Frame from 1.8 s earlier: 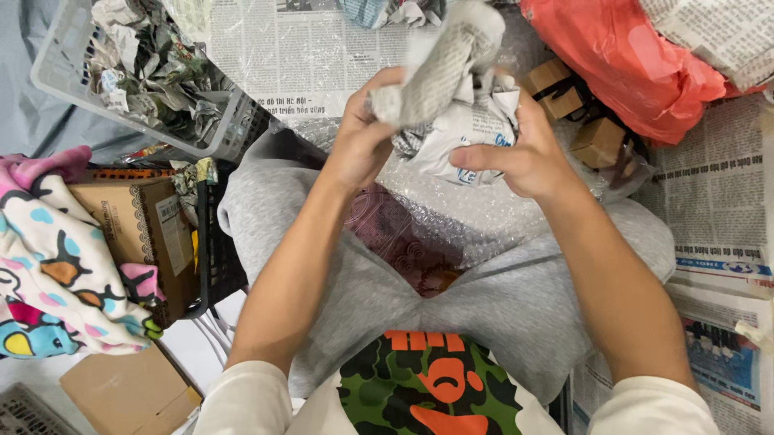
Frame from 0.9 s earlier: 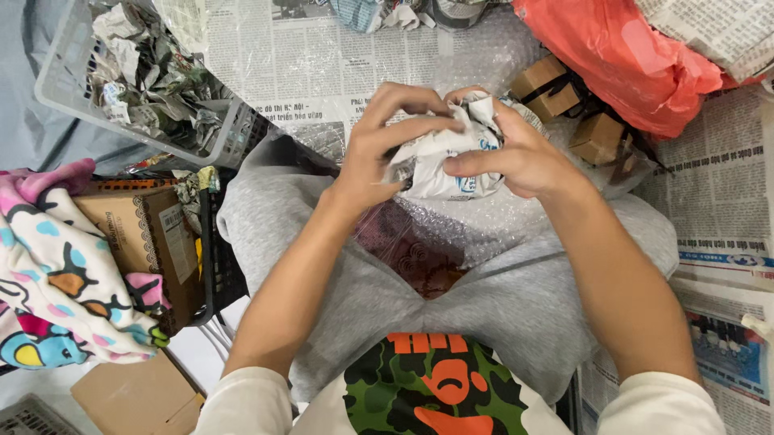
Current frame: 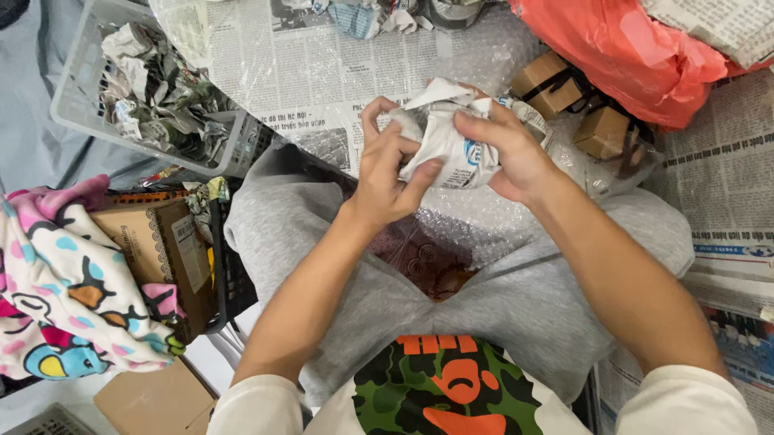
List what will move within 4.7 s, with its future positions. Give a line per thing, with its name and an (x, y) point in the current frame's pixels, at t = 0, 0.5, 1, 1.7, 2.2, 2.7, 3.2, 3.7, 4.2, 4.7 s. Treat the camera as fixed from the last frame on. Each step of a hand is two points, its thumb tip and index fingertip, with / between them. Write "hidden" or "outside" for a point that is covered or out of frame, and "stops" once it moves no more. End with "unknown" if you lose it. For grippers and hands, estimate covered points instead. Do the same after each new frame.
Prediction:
newspaper-wrapped cup bundle: (447, 139) (438, 137) (439, 136) (443, 123) (405, 97) (422, 120) (446, 139) (440, 143) (442, 156) (421, 200)
small newspaper wad with blue print: (530, 121) (530, 121) (530, 121) (530, 121) (530, 121) (498, 119) (479, 152) hidden hidden hidden
left hand: (438, 161)/(425, 153) (441, 151)/(391, 96) (420, 123)/(413, 110) (416, 130)/(442, 94) (434, 126)/(392, 62) (439, 153)/(414, 73) (450, 176)/(460, 98) (456, 173)/(455, 99) (461, 203)/(473, 123) (448, 213)/(472, 163)
right hand: (461, 120)/(439, 99) (463, 111)/(440, 94) (463, 112)/(442, 75) (440, 148)/(459, 61) (508, 108)/(534, 40) (514, 122)/(496, 108) (464, 150)/(453, 141) (422, 212)/(426, 155) (434, 224)/(447, 165) (421, 248)/(429, 217)

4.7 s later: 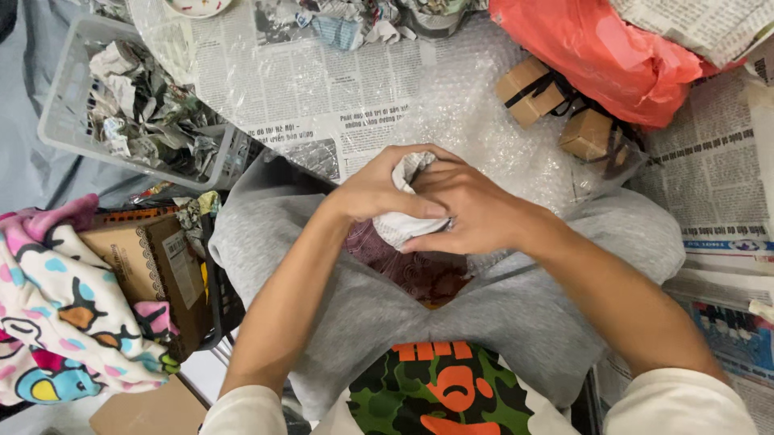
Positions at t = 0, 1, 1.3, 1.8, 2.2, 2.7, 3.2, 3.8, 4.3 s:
newspaper-wrapped cup bundle: (409, 203) (406, 145) (399, 125) (407, 134) (414, 140) (414, 127) (381, 112) (416, 120) (425, 117)
left hand: (435, 215)/(457, 165) (423, 123)/(418, 108) (364, 87)/(372, 107) (390, 110)/(384, 106) (385, 107)/(392, 135) (417, 138)/(369, 70) (407, 120)/(366, 69) (440, 165)/(394, 79) (434, 182)/(393, 77)
right hand: (411, 251)/(417, 220) (397, 173)/(412, 106) (384, 179)/(431, 82) (424, 130)/(408, 110) (424, 140)/(407, 130) (452, 111)/(415, 108) (431, 132)/(408, 104) (472, 122)/(418, 111) (483, 99)/(426, 99)

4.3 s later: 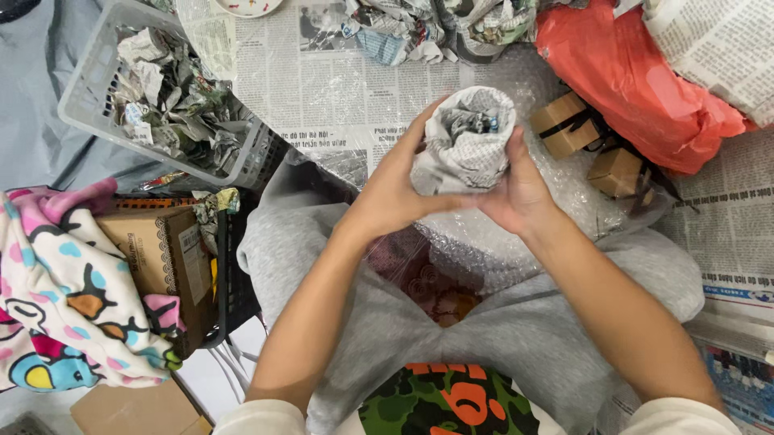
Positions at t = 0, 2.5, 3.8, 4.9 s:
crumpled black-and-white newspaper scrap: hidden outside outside (513, 114)
right hand: (527, 129)/(464, 120) (421, 205)/(433, 150) (414, 209)/(426, 163) (438, 213)/(438, 175)

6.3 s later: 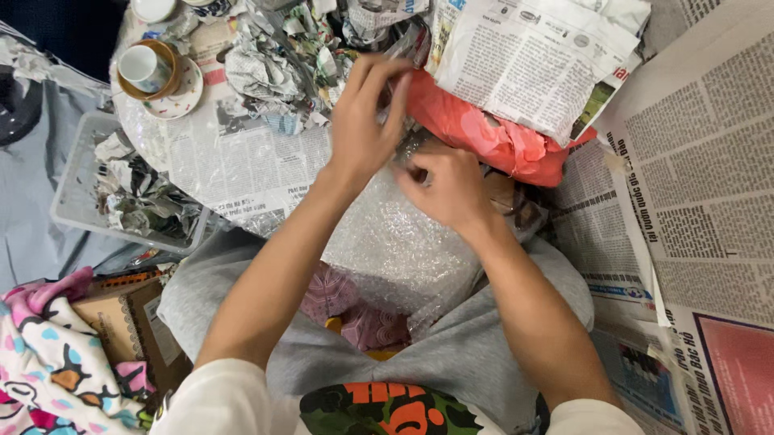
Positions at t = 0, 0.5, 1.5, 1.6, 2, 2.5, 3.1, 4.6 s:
newspaper piece with red GÒN masthead: hidden hidden (514, 68) (518, 72) (473, 91) (449, 94) (435, 115) (392, 191)
newspaper piece with light blue column: hidden hidden (475, 171) (473, 181) (462, 189) (431, 181) (422, 222) (554, 115)
large folded newspaper sheets: (522, 63) (540, 56) (607, 72) (595, 81) (577, 100) (549, 93) (535, 120) (644, 130)
left hand: (404, 89)/(403, 73) (467, 82)/(446, 32) (418, 141)/(431, 138) (409, 152)/(420, 150) (381, 129)/(402, 137) (387, 125)/(390, 133) (363, 154)/(366, 142) (348, 217)/(331, 177)
right hand: (394, 171)/(414, 173) (392, 185)/(392, 167) (391, 188)/(407, 156) (404, 192)/(420, 156) (413, 241)/(416, 192) (384, 287)/(374, 255) (512, 167)/(553, 124) (650, 115)/(666, 103)

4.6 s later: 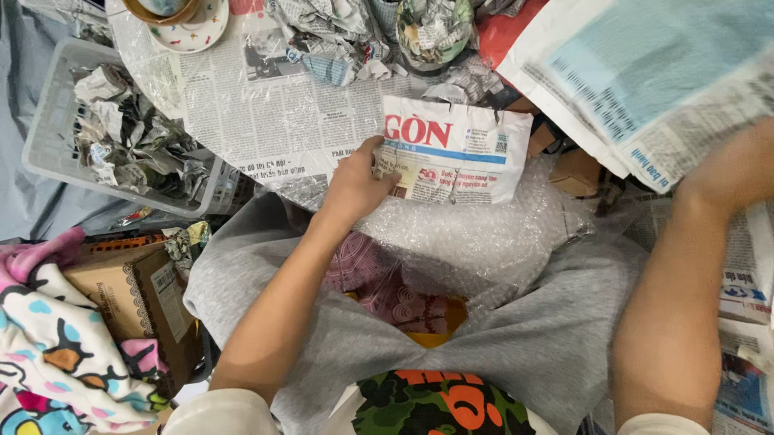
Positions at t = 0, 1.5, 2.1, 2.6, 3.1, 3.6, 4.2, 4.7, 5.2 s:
newspaper piece with red GÒN masthead: (450, 152) (337, 126) (328, 146) (317, 160) (333, 174) (326, 151) (315, 141) stops
newspaper piece with light blue column: (641, 79) (534, 116) (541, 133) (515, 150) (475, 154) (424, 159) (422, 157) (419, 169) (419, 169)
large folded newspaper sheets: (732, 103) (660, 52) (659, 56) (656, 75) (617, 76) (577, 104) (563, 96) (633, 57) (699, 19)
left hand: (396, 179)/(378, 134) (293, 106)/(293, 105) (302, 159)/(312, 135) (320, 153)/(268, 147) (350, 172)/(296, 133) (349, 168)/(339, 137) (390, 181)/(363, 129) (393, 185)/(363, 137) (261, 51)/(237, 29)
right hand: (766, 81)/outside (624, 85)/(615, 70) (631, 109)/(611, 93) (592, 102)/(562, 101) (496, 153)/(494, 125) (443, 169)/(439, 152) (565, 116)/(606, 76) unknown

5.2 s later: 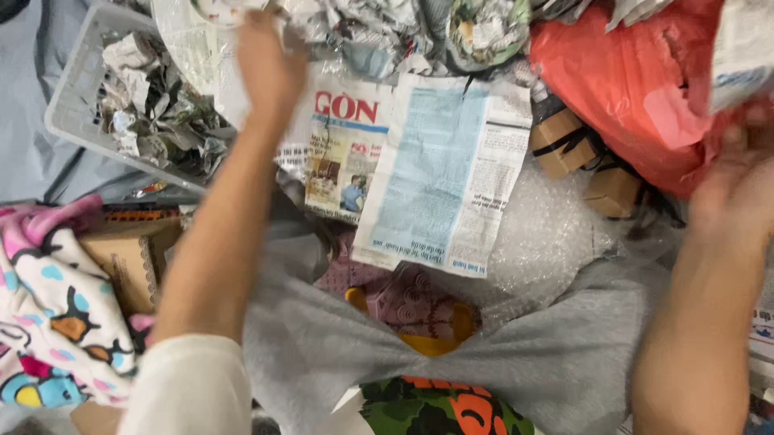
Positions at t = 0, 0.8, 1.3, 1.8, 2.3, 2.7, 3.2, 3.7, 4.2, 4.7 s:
newspaper piece with red GÒN masthead: (345, 147) (345, 147) (345, 147) (345, 147) (345, 147) (345, 147) (346, 146) (362, 128) (376, 117) (367, 114)
newspaper piece with light blue column: (443, 173) (443, 173) (443, 173) (443, 173) (447, 178) (407, 191) (407, 194) (407, 199) (422, 194) (431, 149)
large folded newspaper sheets: (744, 51) (711, 75) (680, 109) stops
small white teacup: hidden hidden (390, 147) (405, 157) (402, 154) (398, 156) hidden hidden hidden hidden
right hand: outside/(772, 109) outside/(763, 124) (738, 100)/(722, 104) (553, 159)/(576, 132) (461, 145)/(464, 129) (408, 205)/(410, 167) (413, 192)/(410, 166) (397, 237)/(410, 167) (448, 176)/(444, 121) (443, 177)/(465, 154)

